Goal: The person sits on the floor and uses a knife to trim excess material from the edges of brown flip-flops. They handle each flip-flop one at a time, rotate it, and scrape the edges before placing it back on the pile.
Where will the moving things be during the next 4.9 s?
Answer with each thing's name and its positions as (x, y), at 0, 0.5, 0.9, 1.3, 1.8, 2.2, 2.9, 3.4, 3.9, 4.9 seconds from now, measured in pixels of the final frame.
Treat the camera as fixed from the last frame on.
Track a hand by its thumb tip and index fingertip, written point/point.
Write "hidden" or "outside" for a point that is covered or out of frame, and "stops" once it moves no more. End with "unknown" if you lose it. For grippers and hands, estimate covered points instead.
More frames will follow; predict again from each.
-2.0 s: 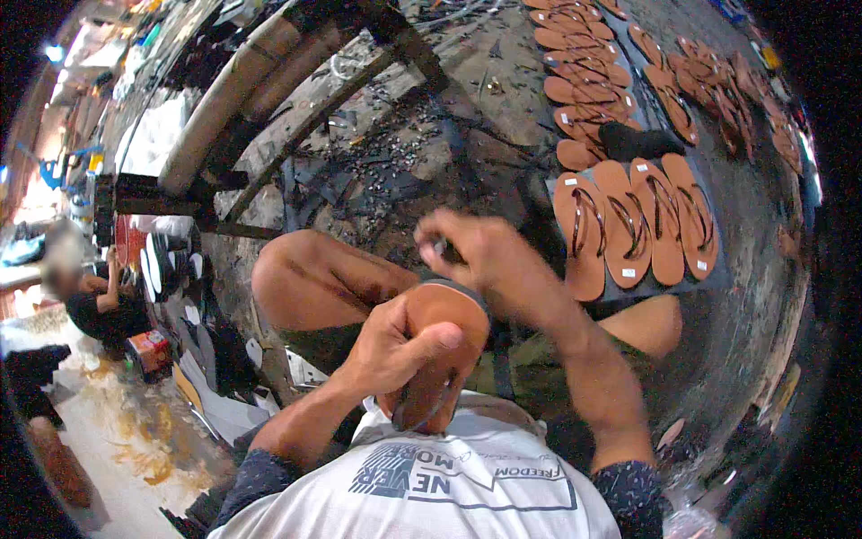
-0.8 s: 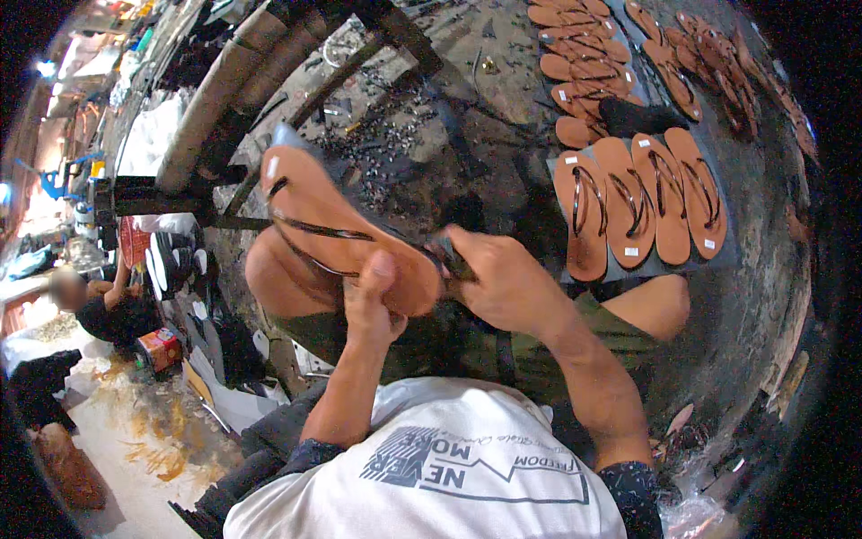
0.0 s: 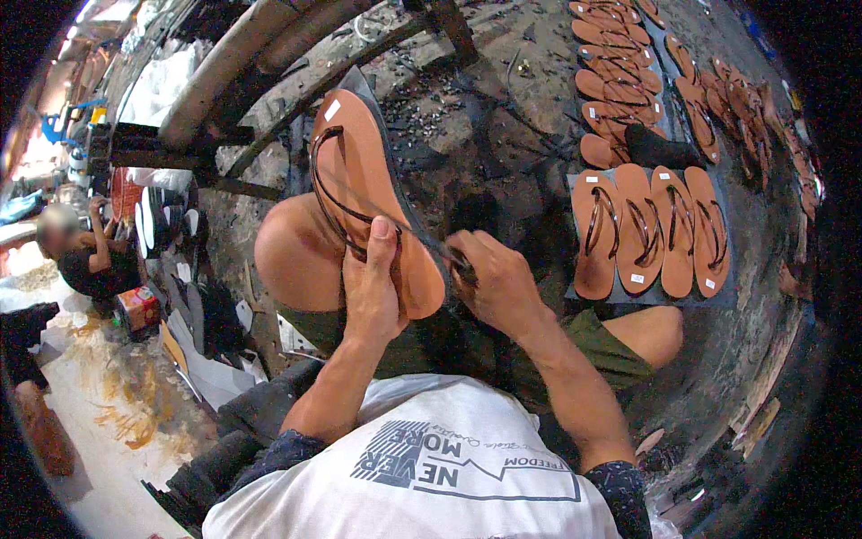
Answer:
long knife with wooden handle: (420, 241) (423, 24) (452, 156) (425, 262) (391, 236) (533, 158) (494, 244) (468, 142) (734, 249) (612, 284)
brown flip-flop: (373, 205) (392, 210) (410, 269) (401, 321) (404, 327) (464, 281) (400, 213) (373, 226) hidden hidden
brown flip-flop: (594, 233) (594, 233) (594, 233) (594, 233) (594, 233) (594, 233) (594, 233) (594, 233) (593, 229) (619, 216)
left hand: (377, 215)/(397, 222) (408, 259)/(404, 239) (370, 193)/(385, 188) (372, 245)/(377, 230) (405, 276)/(402, 261) (334, 259)/(406, 223) (400, 226)/(423, 211) (371, 246)/(394, 234) (598, 257)/(580, 246) (607, 219)/(599, 235)
right hand: (454, 270)/(452, 241) (407, 68)/(408, 76) (440, 241)/(457, 218) (452, 292)/(451, 271) (467, 266)/(451, 241) (545, 231)/(530, 168) (506, 283)/(512, 245) (448, 187)/(447, 184) (708, 247)/(705, 236) (600, 310)/(603, 317)

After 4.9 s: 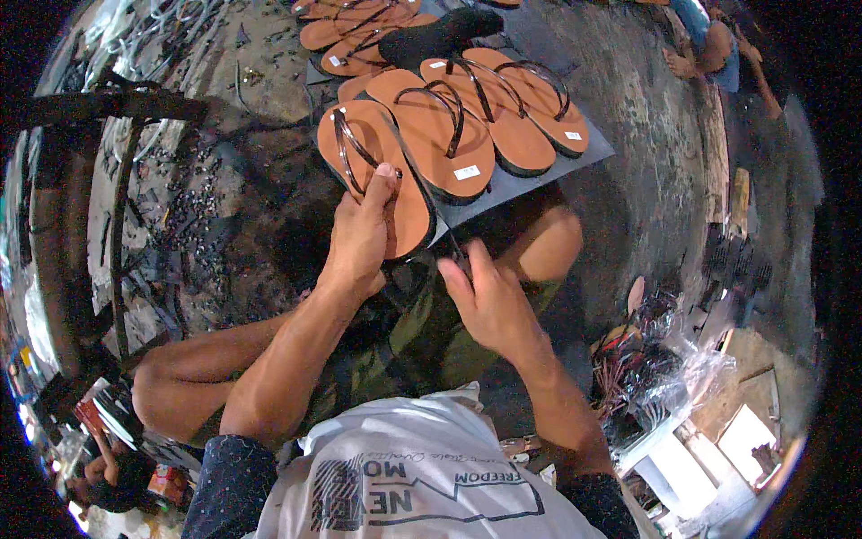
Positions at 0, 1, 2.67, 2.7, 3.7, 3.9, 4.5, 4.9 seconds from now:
long knife with wooden handle: (444, 226) (272, 143) (264, 268) (271, 262) (200, 327) (147, 313) (172, 302) (263, 336)
brown flip-flop: (373, 175) (216, 286) (143, 409) (145, 397) (180, 384) (172, 389) (194, 457) (190, 481)
brown flip-flop: (431, 133) (415, 148) stops
brown flip-flop: (488, 115) (470, 124) stops
left hand: (386, 170)/(399, 185) (299, 326)/(272, 277) (191, 369)/(201, 323) (181, 361)/(196, 317) (232, 386)/(245, 357) (223, 386)/(237, 359) (184, 374)/(210, 346) (197, 402)/(226, 370)
right hand: (444, 267)/(460, 263) (253, 217)/(265, 204) (266, 334)/(272, 298) (280, 340)/(284, 305) (241, 317)/(222, 309) (182, 308)/(169, 299) (204, 385)/(209, 339) (298, 332)/(271, 325)

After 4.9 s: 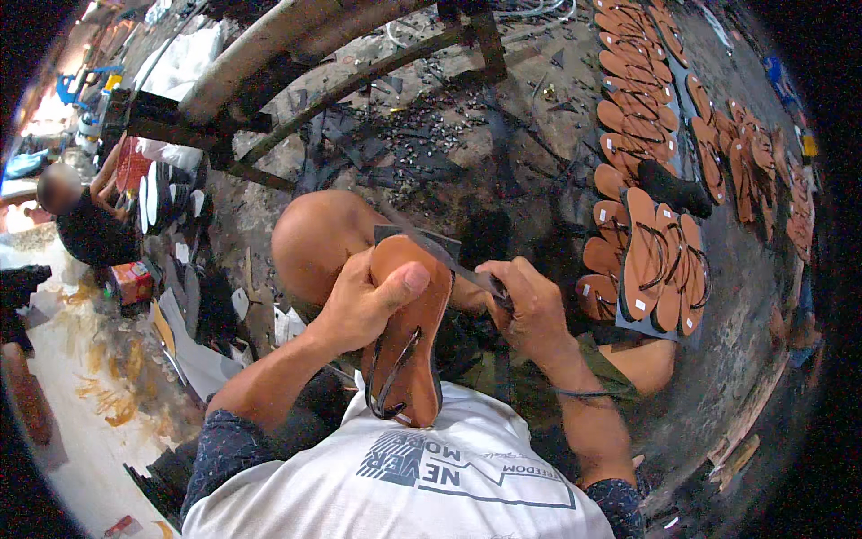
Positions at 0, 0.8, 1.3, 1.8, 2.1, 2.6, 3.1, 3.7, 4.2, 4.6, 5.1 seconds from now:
long knife with wooden handle: (465, 272) (436, 249) (503, 248) (445, 252) (552, 210) (719, 315) (591, 289) (559, 284) (541, 236) (522, 191) (490, 131)
brown flip-flop: (404, 331) (446, 336) (393, 210) (379, 234) (475, 206) hidden hidden hidden hidden hidden hidden
brown flip-flop: (642, 253) (642, 253) (642, 253) (642, 253) (642, 253) (640, 253) (529, 212) (525, 203) (511, 193) (493, 186) (463, 223)
brown flip-flop: (668, 265) (668, 265) (668, 265) (668, 265) (668, 265) (667, 264) (570, 203) (562, 195) (543, 188) (524, 173) (536, 194)
brown flip-flop: (692, 274) (692, 274) (692, 274) (692, 274) (692, 274) (693, 265) (604, 193) (596, 183) (575, 177) (550, 157) (559, 178)
left hand: (420, 269)/(427, 269) (445, 327)/(454, 286) (392, 197)/(398, 185) (379, 233)/(382, 225) (466, 193)/(482, 192) (634, 257)/(627, 262) (511, 201)/(519, 219) (517, 207)/(528, 226) (503, 207)/(503, 226) (478, 197)/(479, 218) (437, 250)/(444, 247)
right hand: (493, 294)/(489, 271) (519, 294)/(465, 244) (502, 293)/(508, 260) (458, 286)/(450, 249) (529, 253)/(521, 241) (694, 314)/(698, 301) (587, 324)/(587, 315) (562, 301)/(567, 292) (545, 268)/(545, 250) (503, 213)/(506, 203) (476, 137)/(463, 152)

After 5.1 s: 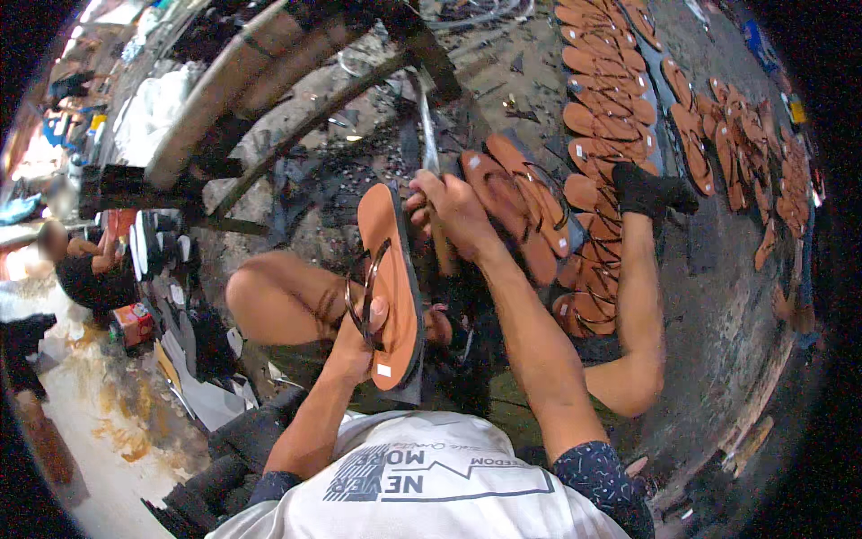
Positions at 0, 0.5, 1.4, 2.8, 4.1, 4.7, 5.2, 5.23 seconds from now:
long knife with wooden handle: (431, 164) (450, 329) (490, 251) (361, 257) (371, 310) (389, 286) (491, 337) (496, 340)
brown flip-flop: (387, 286) (332, 398) (375, 421) (322, 296) (334, 415) (364, 412) (363, 284) (362, 288)
left hand: (381, 301)/(397, 291) (322, 294)/(358, 292) (347, 294)/(402, 282) (354, 318)/(372, 296) (338, 332)/(345, 305) (389, 342)/(391, 305) (367, 268)/(385, 241) (367, 272)/(386, 245)
right hand: (416, 175)/(408, 190) (431, 340)/(444, 309) (438, 291)/(446, 271) (387, 280)/(385, 257) (399, 330)/(391, 308) (429, 324)/(410, 295) (479, 336)/(488, 311) (484, 340)/(492, 317)

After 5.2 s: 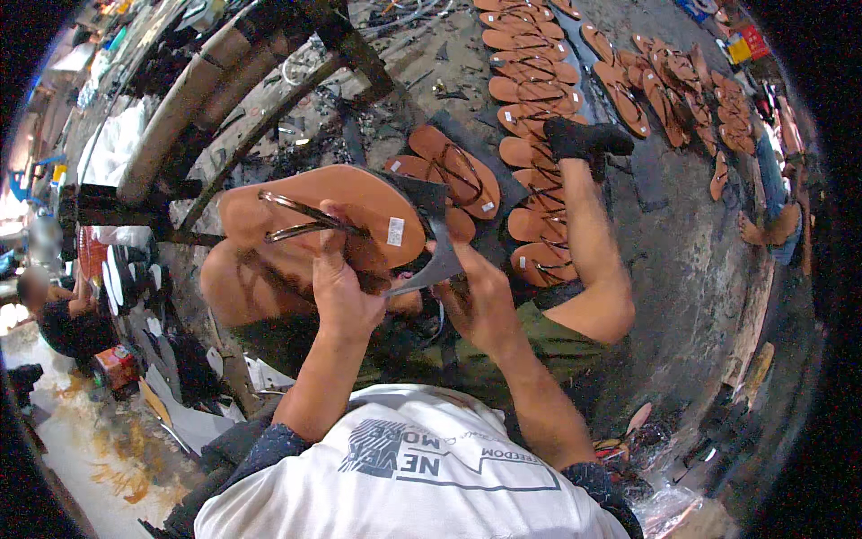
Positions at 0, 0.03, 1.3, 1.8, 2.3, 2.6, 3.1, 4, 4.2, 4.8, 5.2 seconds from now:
long knife with wooden handle: (455, 282) (460, 285) (406, 175) (490, 196) (495, 263) (482, 253) (459, 273) (401, 321) (362, 283) (336, 205) (436, 224)
brown flip-flop: (426, 185) (426, 185) (421, 179) (397, 186) (425, 199) (423, 199) (404, 202) (318, 326) (320, 331) (358, 323) (307, 221)
brown flip-flop: (455, 171) (455, 171) (457, 173) (436, 171) (468, 175) (470, 180) (460, 171) (441, 168) stops
left hand: (329, 224)/(344, 204) (329, 227)/(345, 206) (424, 228)/(418, 222) (420, 200)/(415, 215) (431, 197)/(449, 213) (435, 194)/(457, 209) (406, 197)/(434, 213) (267, 258)/(290, 260) (292, 280)/(310, 269) (315, 240)/(339, 234) (317, 234)/(330, 220)
right hand: (444, 283)/(447, 257) (450, 287)/(452, 263) (419, 197)/(428, 193) (478, 218)/(483, 220) (485, 274)/(501, 266) (469, 245)/(474, 236) (438, 187)/(446, 181) (422, 335)/(417, 321) (395, 298)/(381, 276) (338, 242)/(357, 237) (415, 276)/(429, 252)

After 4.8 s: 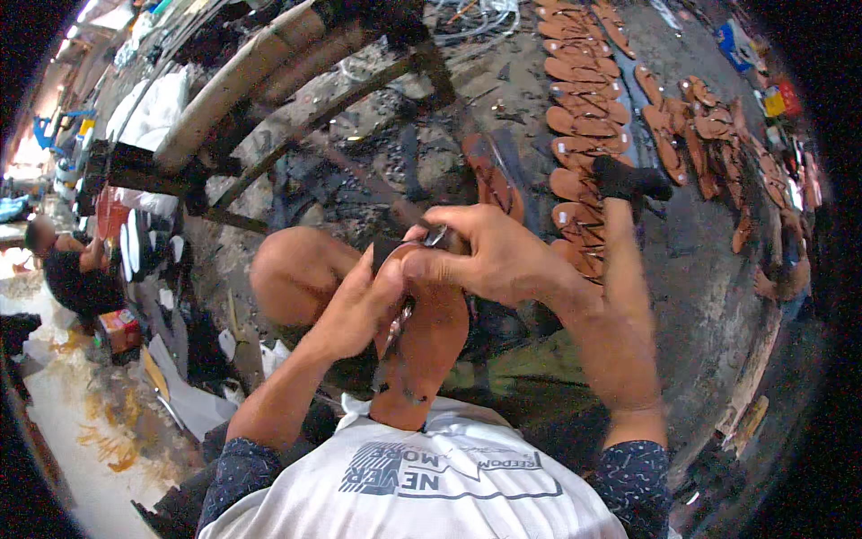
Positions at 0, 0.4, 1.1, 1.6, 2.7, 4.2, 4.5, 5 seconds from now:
long knife with wooden handle: (411, 216) (498, 247) (401, 276) (347, 226) (426, 281) (477, 298) (475, 228) (495, 198)
brown flip-flop: (422, 337) (370, 225) (355, 279) (352, 274) (387, 350) (364, 258) (350, 238) hidden
left hand: (382, 247)/(398, 242) (381, 240)/(390, 227) (370, 316)/(372, 297) (357, 310)/(375, 297) (394, 291)/(400, 293) (382, 263)/(396, 255) (385, 253)/(391, 253) (442, 216)/(447, 207)
right hand: (414, 255)/(424, 250) (473, 295)/(487, 272) (433, 301)/(417, 273) (366, 257)/(360, 230) (444, 301)/(440, 278) (477, 315)/(475, 289) (448, 267)/(444, 262) (496, 205)/(513, 177)

